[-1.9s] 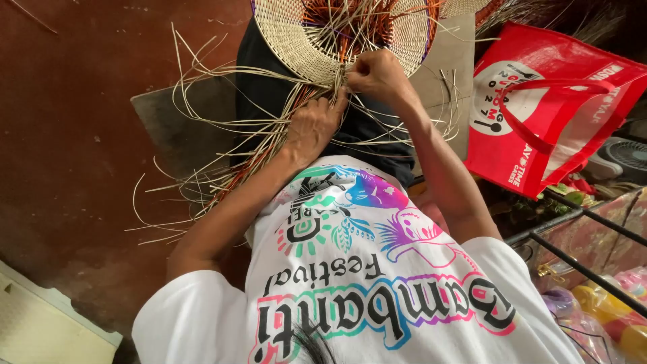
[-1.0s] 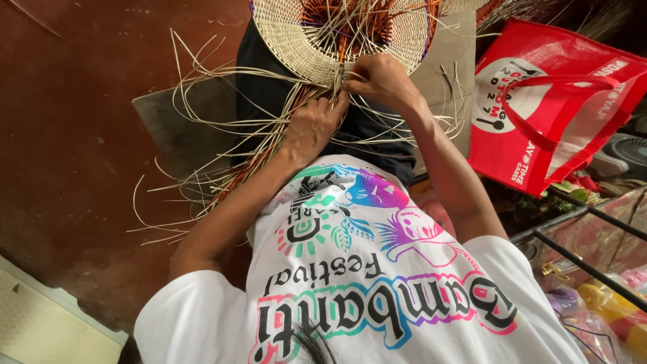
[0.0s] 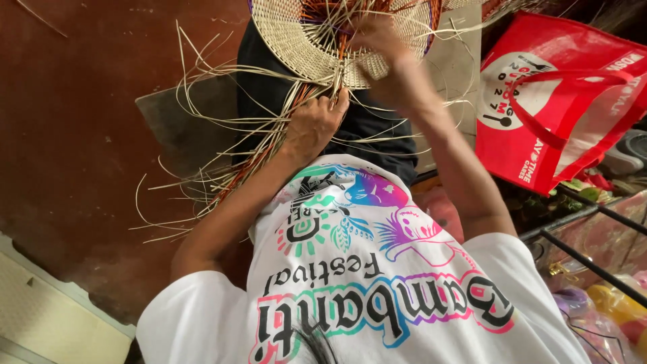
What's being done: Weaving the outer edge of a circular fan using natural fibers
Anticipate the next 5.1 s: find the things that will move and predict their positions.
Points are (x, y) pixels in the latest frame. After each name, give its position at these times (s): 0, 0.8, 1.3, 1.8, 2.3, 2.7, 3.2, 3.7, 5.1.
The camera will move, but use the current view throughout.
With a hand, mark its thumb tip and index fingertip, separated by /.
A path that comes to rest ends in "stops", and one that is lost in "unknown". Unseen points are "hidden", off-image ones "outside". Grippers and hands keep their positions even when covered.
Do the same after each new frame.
left hand: (333, 104)/(344, 87) (335, 96)/(335, 85) (321, 73)/(318, 76) (325, 66)/(317, 74) (324, 84)/(319, 83) (340, 51)/(331, 66) (348, 102)/(352, 98) (350, 100)/(347, 102) (347, 67)/(318, 91)
right hand: (386, 68)/(365, 36) (350, 85)/(334, 81) (349, 86)/(332, 82) (348, 87)/(333, 83) (353, 91)/(337, 84) (355, 92)/(335, 85) (346, 61)/(342, 58) unknown

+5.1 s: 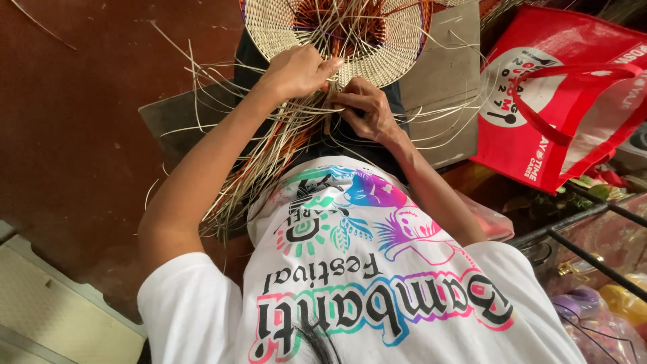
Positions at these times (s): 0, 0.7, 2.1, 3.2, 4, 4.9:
round woven fan with loose fiber strands: (335, 17) (330, 19) (328, 21) (338, 11) (354, 6) (339, 11)
left hand: (339, 67)/(312, 93) (313, 67)/(312, 83) (307, 69)/(307, 78) (334, 80)/(338, 82) (338, 70)/(333, 80) (340, 75)/(331, 80)
right hand: (338, 109)/(329, 100) (338, 108)/(329, 99) (339, 98)/(332, 91) (355, 84)/(350, 88) (349, 84)/(348, 81) (353, 81)/(353, 73)

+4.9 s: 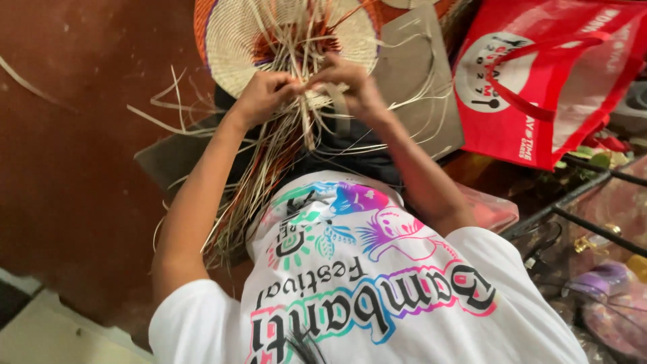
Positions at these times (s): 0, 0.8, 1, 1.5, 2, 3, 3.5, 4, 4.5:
round woven fan with loose fiber strands: (291, 34) (284, 45) (285, 45) (287, 48) stops
left hand: (306, 90)/(301, 97) (293, 94)/(290, 91) (279, 86)/(273, 89) (279, 84)/(270, 90) (306, 111)/(284, 114) (295, 118)/(291, 113) (290, 136)/(290, 129) (287, 111)/(278, 115) (284, 107)/(278, 115)
right hand: (314, 94)/(313, 87) (322, 99)/(327, 106) (327, 107)/(337, 114) (329, 108)/(341, 115) (302, 159)/(292, 148) (315, 112)/(313, 103) (320, 111)/(294, 112) (324, 116)/(293, 117) (322, 118)/(295, 117)

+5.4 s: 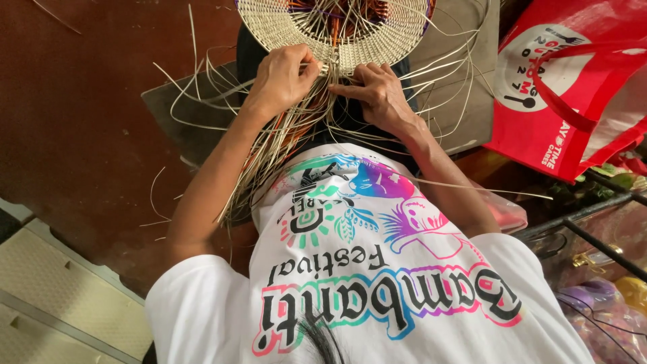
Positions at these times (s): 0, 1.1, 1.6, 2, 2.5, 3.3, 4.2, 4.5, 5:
left hand: (317, 67)/(308, 75) (345, 82)/(336, 85) (349, 76)/(332, 74) (329, 65)/(334, 55) (332, 64)/(329, 62) (329, 58)/(326, 70) (321, 61)/(327, 57) (332, 65)/(323, 75) (321, 58)/(309, 74)

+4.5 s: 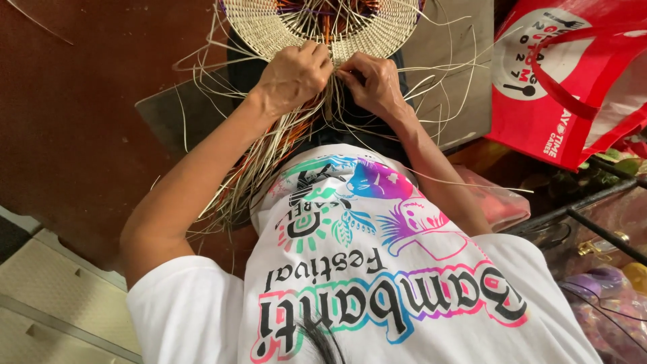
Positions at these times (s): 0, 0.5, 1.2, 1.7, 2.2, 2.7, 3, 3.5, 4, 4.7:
round woven fan with loose fiber strands: (323, 8) (324, 9) outside outside stops
left hand: (320, 59)/(311, 71) (309, 53)/(298, 70) (312, 63)/(305, 71) (331, 73)/(335, 80) (331, 53)/(323, 69) (336, 61)/(333, 61) (334, 54)/(331, 50) (329, 53)/(330, 55) (333, 50)/(327, 59) (319, 46)/(318, 43)
right hand: (342, 75)/(345, 74) (342, 74)/(344, 73) (350, 72)/(352, 73) (360, 55)/(360, 64) (333, 65)/(333, 55) (337, 63)/(338, 59) (338, 58)/(339, 54) (324, 67)/(322, 31) (610, 42)/(596, 41) (358, 78)/(367, 85)

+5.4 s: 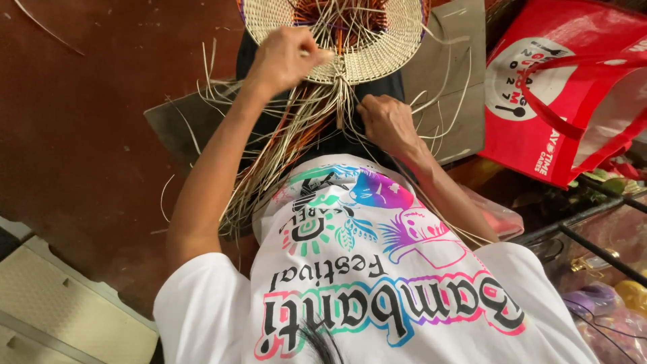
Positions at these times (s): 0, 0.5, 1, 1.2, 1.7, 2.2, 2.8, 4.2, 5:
round woven fan with loose fiber strands: (335, 15) (340, 18) (335, 18) (340, 15) outside outside outside outside outside
left hand: (329, 57)/(312, 63) (341, 120)/(340, 124) (341, 94)/(322, 101) (327, 89)/(322, 91) (307, 40)/(305, 41) (297, 23)/(300, 11) (319, 28)/(317, 23) (289, 33)/(292, 16) (266, 33)/(263, 13)
right hand: (364, 108)/(371, 115) (351, 97)/(355, 109) (333, 129)/(342, 129) (337, 126)/(339, 120) (387, 26)/(372, 37) (376, 29)/(368, 35) (367, 38)/(354, 30) (329, 46)/(329, 47) (340, 51)/(339, 25)

